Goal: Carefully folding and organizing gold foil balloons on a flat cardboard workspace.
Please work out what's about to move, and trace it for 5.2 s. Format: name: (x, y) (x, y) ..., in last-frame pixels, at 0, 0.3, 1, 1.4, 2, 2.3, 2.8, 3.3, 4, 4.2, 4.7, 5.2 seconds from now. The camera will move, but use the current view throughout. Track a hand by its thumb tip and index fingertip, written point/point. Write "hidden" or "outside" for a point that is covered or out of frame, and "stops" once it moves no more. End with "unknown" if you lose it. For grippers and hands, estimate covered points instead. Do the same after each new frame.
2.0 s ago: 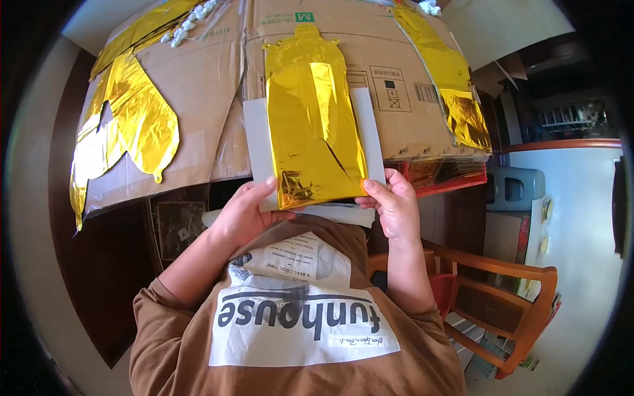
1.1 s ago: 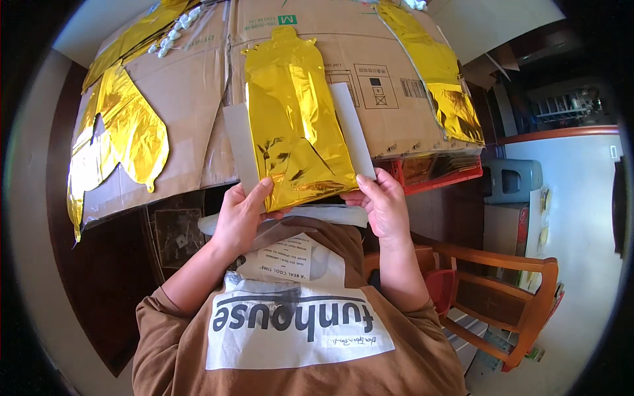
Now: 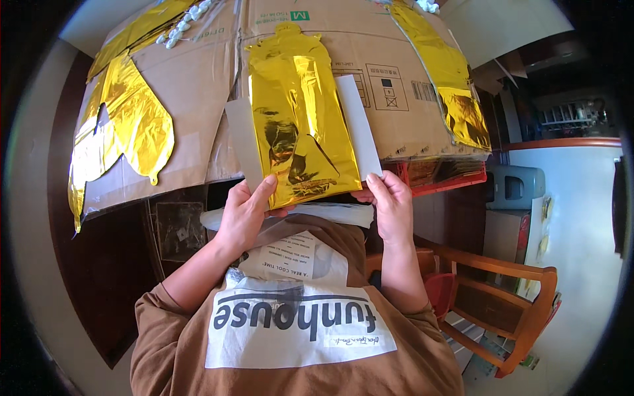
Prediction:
gold foil balloon: (300, 121) (299, 122) (301, 123) (302, 126) (299, 126) (297, 125) (298, 123) (300, 122) (323, 66) (318, 93) (309, 85) (316, 87)
white cardboard sheet: (359, 126) (357, 128) (357, 130) (356, 138) (355, 139) (354, 138) (357, 134) (359, 131) (391, 91) (375, 109) (366, 102) (370, 120)
left hand: (272, 175)/(285, 176) (272, 176)/(283, 178) (268, 180)/(280, 186) (265, 180)/(278, 189) (264, 181)/(277, 186) (262, 180)/(276, 183) (265, 182)/(277, 184) (270, 181)/(280, 185) (281, 125)/(286, 135) (274, 135)/(266, 142) (316, 138)/(326, 108) (335, 180)/(358, 134)
right hand: (367, 176)/(362, 176) (361, 178)/(355, 171) (363, 173)/(353, 172) (366, 177)/(350, 185) (361, 185)/(350, 180) (348, 190)/(348, 183) (352, 190)/(352, 182) (358, 180)/(360, 168) (375, 141)/(382, 134) (363, 150)/(370, 145) (360, 148)/(372, 142) (380, 151)/(380, 160)

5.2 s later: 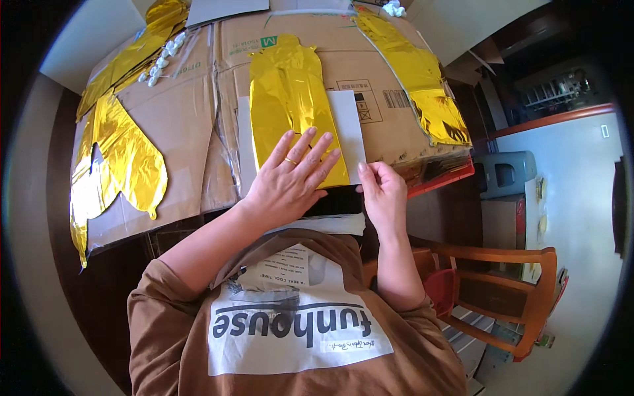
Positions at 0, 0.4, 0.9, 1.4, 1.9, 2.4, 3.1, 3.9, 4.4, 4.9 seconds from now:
left hand: (320, 197)/(337, 152) (313, 198)/(336, 160) (313, 195)/(334, 157) (320, 186)/(335, 155) (312, 100)/(326, 85) (274, 120)/(278, 98) (263, 169)/(264, 144) (272, 127)/(268, 95) (307, 164)/(291, 123) (319, 178)/(306, 132)
right hand: (360, 164)/(361, 172) (357, 171)/(356, 181) (356, 175)/(358, 182) (328, 206)/(327, 182) (326, 204)/(325, 183) (325, 195)/(325, 179) (280, 220)/(270, 193) (283, 218)/(269, 192) (351, 157)/(354, 153) (345, 150)/(356, 157)

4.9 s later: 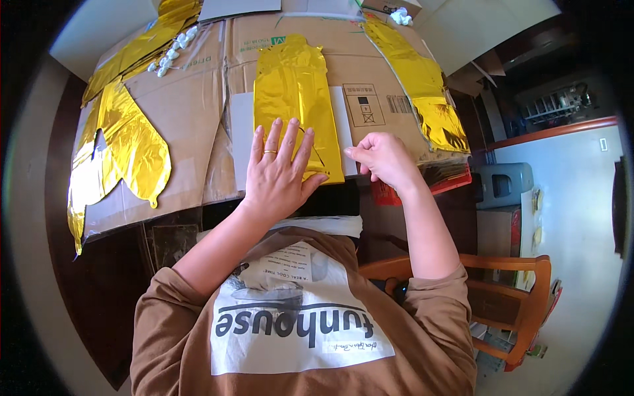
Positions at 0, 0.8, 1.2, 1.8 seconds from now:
white cardboard sheet: (343, 130) (416, 111) (390, 175) (355, 148)
left hand: (321, 176)/(311, 131) (310, 182)/(322, 144) (299, 156)/(312, 127) (288, 182)/(280, 131)
right hand: (347, 151)/(358, 158) (449, 149)/(446, 148) (440, 196)/(438, 193) (365, 169)/(371, 175)

